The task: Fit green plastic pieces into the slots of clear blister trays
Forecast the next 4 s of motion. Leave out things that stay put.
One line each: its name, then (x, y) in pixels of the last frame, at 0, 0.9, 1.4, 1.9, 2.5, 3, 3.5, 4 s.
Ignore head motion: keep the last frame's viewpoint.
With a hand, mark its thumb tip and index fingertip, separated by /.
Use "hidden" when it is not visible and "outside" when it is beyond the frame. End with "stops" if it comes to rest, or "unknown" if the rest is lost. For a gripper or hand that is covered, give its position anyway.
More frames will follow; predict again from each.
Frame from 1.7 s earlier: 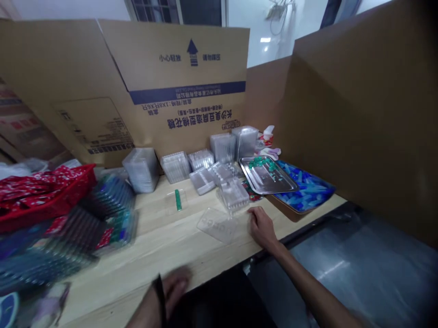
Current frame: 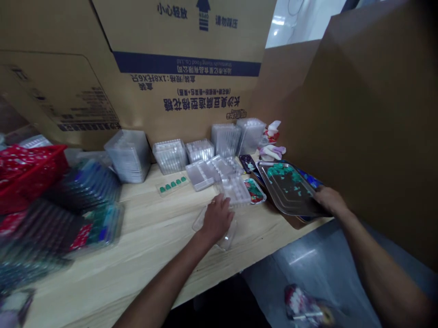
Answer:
clear slotted blister tray: (216, 229) (216, 229) (216, 229) (216, 229) (216, 229) (217, 228) (200, 232) (200, 232)
small stack of clear blister trays: (235, 190) (212, 163) (222, 167) stops
small green plastic piece: hidden hidden hidden hidden hidden (280, 176) (223, 204) (209, 228)
left hand: (230, 213)/(230, 201) (210, 176)/(211, 173) (228, 190)/(229, 184) (286, 217)/(284, 211) (268, 224)/(270, 213) (205, 231)/(206, 222) (213, 209)/(215, 210) (181, 218)/(182, 215)
right hand: (318, 195)/(316, 194) (245, 209)/(236, 203) (258, 185)/(252, 179) (271, 166)/(274, 164) unknown

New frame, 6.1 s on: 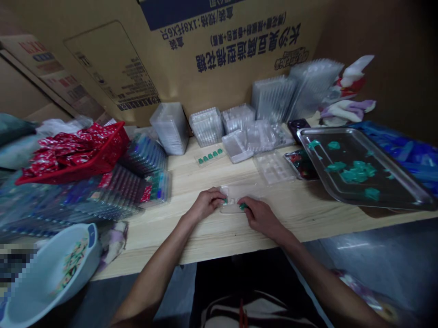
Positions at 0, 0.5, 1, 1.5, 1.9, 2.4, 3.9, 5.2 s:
small green plastic piece: (225, 200) (224, 202) (225, 202) (220, 201) (218, 197) (217, 196) (223, 199) (224, 206)
left hand: (227, 200)/(228, 200) (227, 206)/(229, 200) (225, 206)/(230, 201) (226, 203)/(226, 200) (219, 193)/(220, 191) (217, 197)/(218, 191) (223, 199)/(223, 194) (215, 198)/(215, 187)
right hand: (248, 211)/(238, 206) (248, 210)/(238, 206) (248, 211)/(238, 207) (248, 212)/(238, 207) (248, 212)/(238, 207) (246, 210)/(237, 205) (227, 206)/(220, 200) (240, 213)/(230, 212)

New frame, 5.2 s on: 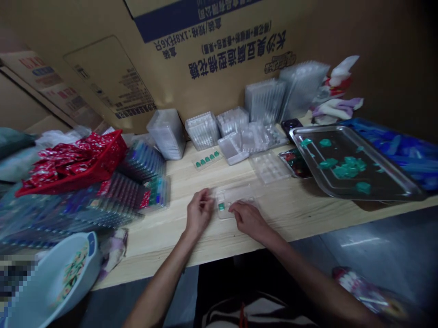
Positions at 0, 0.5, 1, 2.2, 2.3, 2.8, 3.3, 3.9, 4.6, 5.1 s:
clear slotted blister tray: (235, 201) (231, 197) (221, 185) (225, 189) (224, 192) (213, 197) (208, 203) (203, 171) (241, 201) (233, 206)
small green plastic piece: (222, 207) (219, 209) (221, 205) (237, 209) (235, 208) (228, 213) (226, 217) (203, 177) (218, 202) (231, 197)
left hand: (213, 199)/(212, 188) (219, 190)/(220, 187) (210, 189)/(207, 186) (226, 186)/(229, 182) (231, 188)/(228, 186) (223, 188)/(223, 186) (223, 190)/(224, 192) (193, 162)/(192, 165) (219, 216)/(238, 210) (218, 197)/(225, 189)
right hand: (238, 213)/(229, 212) (246, 204)/(238, 203) (290, 169)/(284, 159) (230, 185)/(226, 165) (234, 180)/(217, 170) unknown

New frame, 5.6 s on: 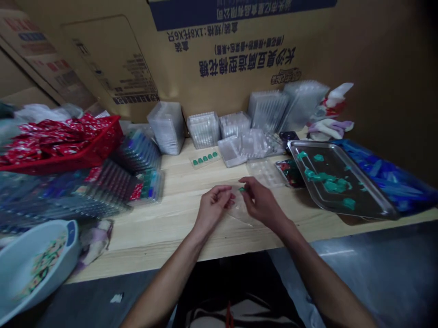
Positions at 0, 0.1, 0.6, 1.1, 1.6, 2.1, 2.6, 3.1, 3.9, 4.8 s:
clear slotted blister tray: (240, 206) (240, 206) (240, 206) (240, 206) (240, 206) (240, 206) (239, 204) (241, 191) (235, 191) (235, 191)
small green plastic piece: (242, 190) (236, 192) (229, 197) (222, 196) (227, 196) (223, 194) (227, 203) hidden hidden hidden
small green plastic piece: hidden hidden hidden hidden hidden hidden hidden hidden (263, 195) (230, 197)
left hand: (230, 192)/(231, 189) (232, 189)/(232, 188) (228, 195)/(226, 196) (222, 196)/(221, 193) (225, 198)/(223, 190) (222, 195)/(220, 188) (229, 204)/(234, 207) (222, 195)/(224, 192) (261, 193)/(261, 189) (231, 195)/(230, 192)
right hand: (246, 191)/(241, 182) (236, 198)/(230, 185) (232, 202)/(226, 197) (240, 207)/(229, 201) (238, 214)/(228, 193) (246, 206)/(236, 197) (252, 223)/(240, 217) (326, 195)/(321, 185) (265, 197)/(254, 191) (248, 202)/(237, 199)

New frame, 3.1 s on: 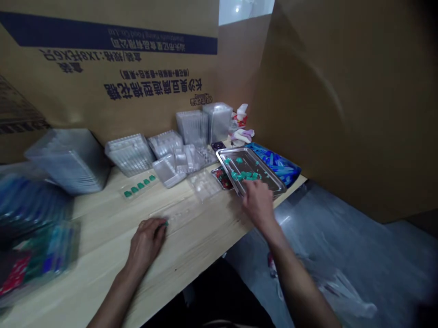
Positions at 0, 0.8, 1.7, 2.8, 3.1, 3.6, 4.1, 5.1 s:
small green plastic piece: hidden (195, 216) (165, 230) (167, 226) (169, 224) (171, 222) (171, 222) hidden
small green plastic piece: hidden hidden hidden hidden hidden hidden (200, 204) (169, 213)
left hand: (165, 227)/(167, 222) (194, 214)/(196, 209) (168, 227)/(168, 223) (169, 224)/(174, 221) (174, 223)/(179, 223) (173, 225)/(172, 219) (197, 205)/(200, 206) (168, 215)/(167, 210)
right hand: (246, 195)/(242, 187) (200, 215)/(191, 213) (185, 228)/(174, 229) (194, 246)/(184, 243) (193, 246)/(183, 243) (246, 177)/(242, 170) (204, 206)/(202, 204) (196, 220)/(183, 216)

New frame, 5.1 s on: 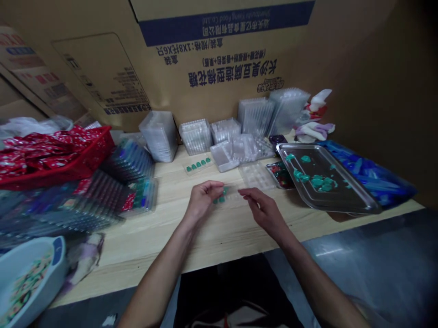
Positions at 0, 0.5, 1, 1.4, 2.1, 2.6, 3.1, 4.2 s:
left hand: (225, 191)/(224, 187) (226, 196)/(232, 198) (227, 186)/(227, 183) (230, 191)/(230, 188) (228, 192)/(227, 190) (228, 197)/(231, 198) (226, 196)/(230, 197) (244, 189)/(241, 186)
right hand: (249, 204)/(237, 196) (244, 220)/(233, 211) (244, 219)/(233, 211) (243, 208)/(230, 188) (246, 204)/(231, 197) (242, 219)/(229, 209) (275, 197)/(264, 185) (251, 201)/(243, 186)

